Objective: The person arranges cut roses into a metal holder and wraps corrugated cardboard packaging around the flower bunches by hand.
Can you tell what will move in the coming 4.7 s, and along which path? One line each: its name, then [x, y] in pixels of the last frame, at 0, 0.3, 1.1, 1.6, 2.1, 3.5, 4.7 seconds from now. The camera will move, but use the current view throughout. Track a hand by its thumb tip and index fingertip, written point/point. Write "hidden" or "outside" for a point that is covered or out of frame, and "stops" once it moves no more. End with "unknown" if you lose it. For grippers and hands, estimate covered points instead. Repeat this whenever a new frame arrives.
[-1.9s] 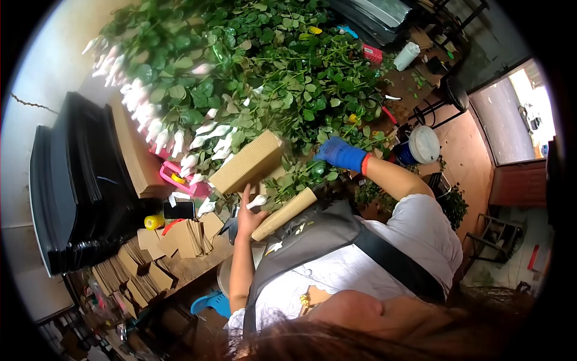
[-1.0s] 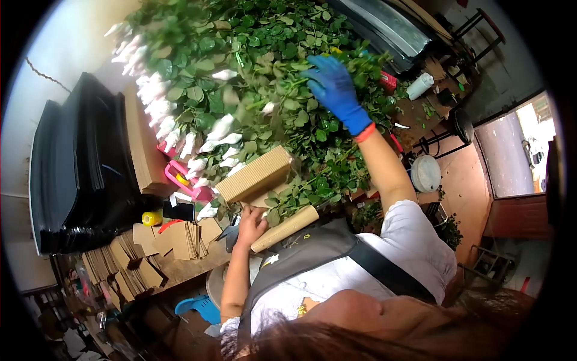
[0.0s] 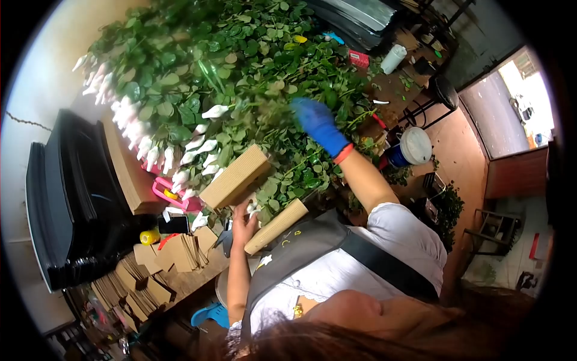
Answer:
leafy cut rose: [270, 110] [367, 49] [286, 181] hidden hidden hidden hidden
leafy cut rose: hidden hidden hidden [255, 81] [282, 103] hidden hidden
left hand: [256, 214]/[249, 200] [256, 214]/[249, 202] [252, 208]/[246, 197] [253, 208]/[245, 197] [253, 208]/[245, 197] [234, 203]/[237, 206] [244, 210]/[241, 214]
right hand: [300, 111]/[293, 103] [376, 72]/[378, 64] [299, 163]/[292, 161] [273, 69]/[271, 63] [286, 110]/[285, 104] [258, 191]/[256, 181] [260, 196]/[261, 188]

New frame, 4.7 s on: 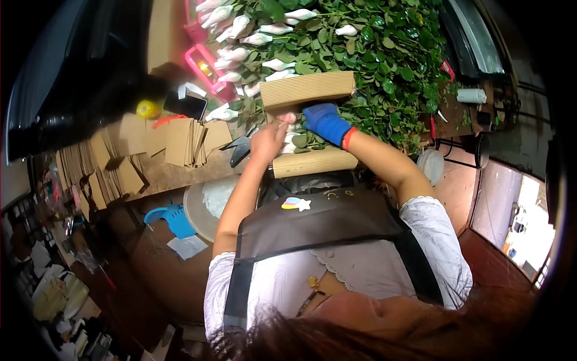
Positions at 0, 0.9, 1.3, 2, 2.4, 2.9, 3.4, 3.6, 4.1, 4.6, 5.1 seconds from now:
long corrugated cardboard sheet: [165, 34] [165, 34] [165, 34] [165, 34] [165, 34] [165, 34] [165, 34] [165, 34] [165, 34] [165, 34] [157, 22]
white foam bud sleeves: [288, 140] [250, 149] [272, 150] [206, 204] hidden hidden hidden hidden hidden hidden hidden
left hand: [287, 126]/[278, 129] [255, 150]/[252, 149] [284, 149]/[277, 147] [285, 151]/[264, 128] [291, 151]/[274, 120] [292, 143]/[279, 123] [288, 133]/[280, 124] [289, 132]/[270, 115] [287, 125]/[277, 119] [286, 126]/[272, 119] [149, 65]/[144, 73]
right hand: [306, 122]/[309, 114] [308, 129]/[313, 114] [307, 141]/[307, 138] [287, 143]/[278, 138] [301, 139]/[303, 134] [295, 131]/[294, 126] [298, 121]/[300, 117] [293, 121]/[294, 116] [292, 117]/[294, 112] [289, 116]/[291, 112] [311, 149]/[303, 136]

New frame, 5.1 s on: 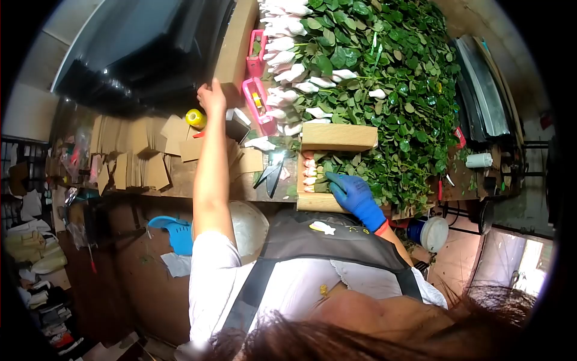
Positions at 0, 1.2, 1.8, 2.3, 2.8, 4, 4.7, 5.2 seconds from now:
long corrugated cardboard sheet: [234, 45] [342, 122] [336, 129] [330, 135] [333, 128] [338, 130] stops
small cardboard piece: [230, 161] [230, 161] [230, 161] [230, 161] [217, 161] [323, 180] stops
leafy cut rose: hidden hidden hidden hidden hidden hidden [437, 95] [435, 128]
left hand: [213, 80]/[205, 85] [305, 177]/[302, 184] [322, 183]/[328, 161] [323, 184]/[323, 165] [322, 184]/[325, 164] [317, 178]/[313, 176] [317, 182]/[317, 178] [320, 189]/[320, 173]
right hand: [333, 187]/[329, 174] [366, 174]/[373, 171] [337, 190]/[332, 187] [312, 151]/[310, 136] [223, 165]/[216, 162] [328, 173]/[334, 173] [453, 108]/[457, 105] [468, 165]/[468, 157]

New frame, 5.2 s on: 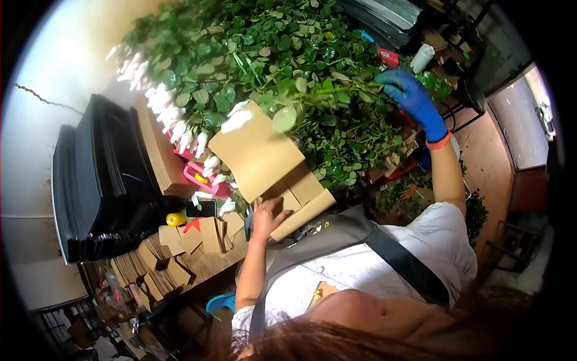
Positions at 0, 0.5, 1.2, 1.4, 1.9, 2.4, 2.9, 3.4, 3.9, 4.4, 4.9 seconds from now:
leafy cut rose: [320, 93] [327, 177] [327, 177] hidden hidden hidden hidden hidden hidden hidden hidden
leafy cut rose: hidden hidden [250, 83] [304, 172] [321, 177] [317, 178] hidden hidden hidden hidden hidden
leafy cut rose: hidden hidden hidden hidden hidden [288, 58] [288, 132] [322, 171] [321, 174] hidden hidden
leafy cut rose: hidden hidden hidden hidden hidden hidden hidden hidden [300, 111] [289, 126] [310, 173]
left hand: [288, 212]/[279, 200] [287, 214]/[284, 206] [287, 214]/[284, 205] [286, 214]/[279, 207] [287, 215]/[281, 202] [287, 216]/[281, 203] [282, 207]/[280, 203] [282, 207]/[272, 194] [283, 207]/[275, 195] [277, 200]/[273, 196] [278, 199]/[257, 190]
right hand: [385, 89]/[380, 80] [354, 131]/[350, 124] [286, 71]/[275, 71] [319, 164]/[309, 162] [336, 169]/[335, 166] [292, 58]/[294, 52] [329, 122]/[322, 114] [341, 155]/[341, 152] [314, 115]/[312, 111] [309, 121]/[303, 118] [309, 168]/[313, 163]

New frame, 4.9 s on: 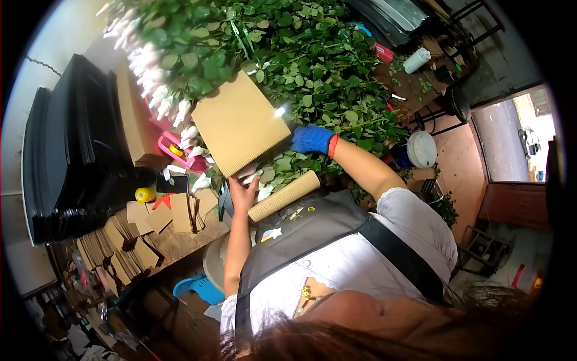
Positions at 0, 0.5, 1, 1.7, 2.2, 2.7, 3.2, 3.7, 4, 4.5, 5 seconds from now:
leafy cut rose: hidden hidden [346, 94] [359, 82] [301, 142] [286, 144] hidden hidden hidden hidden hidden
white foam bud sleeves: hidden hidden hidden hidden hidden [267, 178] [267, 178] [259, 179] [224, 180] [243, 182] [250, 190]
left hand: [258, 177]/[236, 165] [257, 177]/[249, 171] [257, 177]/[249, 169] [258, 176]/[249, 172] [261, 178]/[253, 178] [257, 176]/[249, 174] [240, 174]/[241, 173] [239, 174]/[238, 175] [216, 186]/[223, 187] [229, 184]/[233, 190] [248, 186]/[248, 195]
right hand: [293, 148]/[296, 144] [302, 130]/[300, 122] [381, 81]/[381, 77] [416, 81]/[413, 70] [351, 115]/[344, 105] [264, 164]/[269, 153] [265, 160]/[267, 149] [265, 157]/[262, 146] [259, 151]/[257, 142] [266, 162]/[268, 153] [269, 176]/[273, 167]

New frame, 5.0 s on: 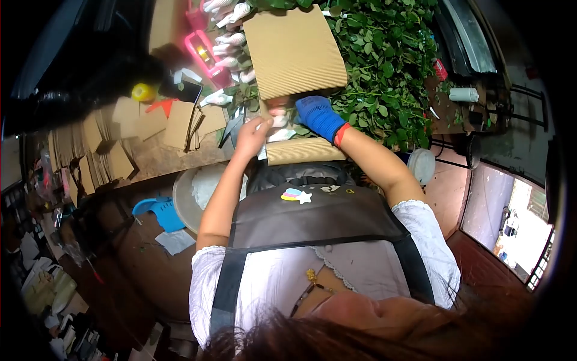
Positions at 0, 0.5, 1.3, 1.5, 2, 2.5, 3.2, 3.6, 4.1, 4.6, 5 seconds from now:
white foam bud sleeves: [269, 126] [244, 150] [220, 193] hidden hidden hidden hidden hidden hidden hidden hidden
left hand: [272, 121]/[266, 130] [256, 139]/[246, 142] [234, 165]/[226, 160] [283, 136]/[262, 109] [284, 130]/[263, 99] [285, 128]/[271, 104] [284, 121]/[274, 112] [280, 112]/[271, 98] [281, 111]/[274, 103] [279, 110]/[273, 100] [279, 112]/[270, 99]
right hand: [296, 120]/[303, 113] [299, 121]/[305, 107] [284, 134]/[276, 127] [294, 135]/[295, 130] [295, 125]/[297, 123] [289, 117]/[293, 113] [292, 110]/[293, 100] [290, 111]/[294, 108] [290, 102]/[294, 101] [292, 108]/[282, 102] [374, 77]/[363, 69]

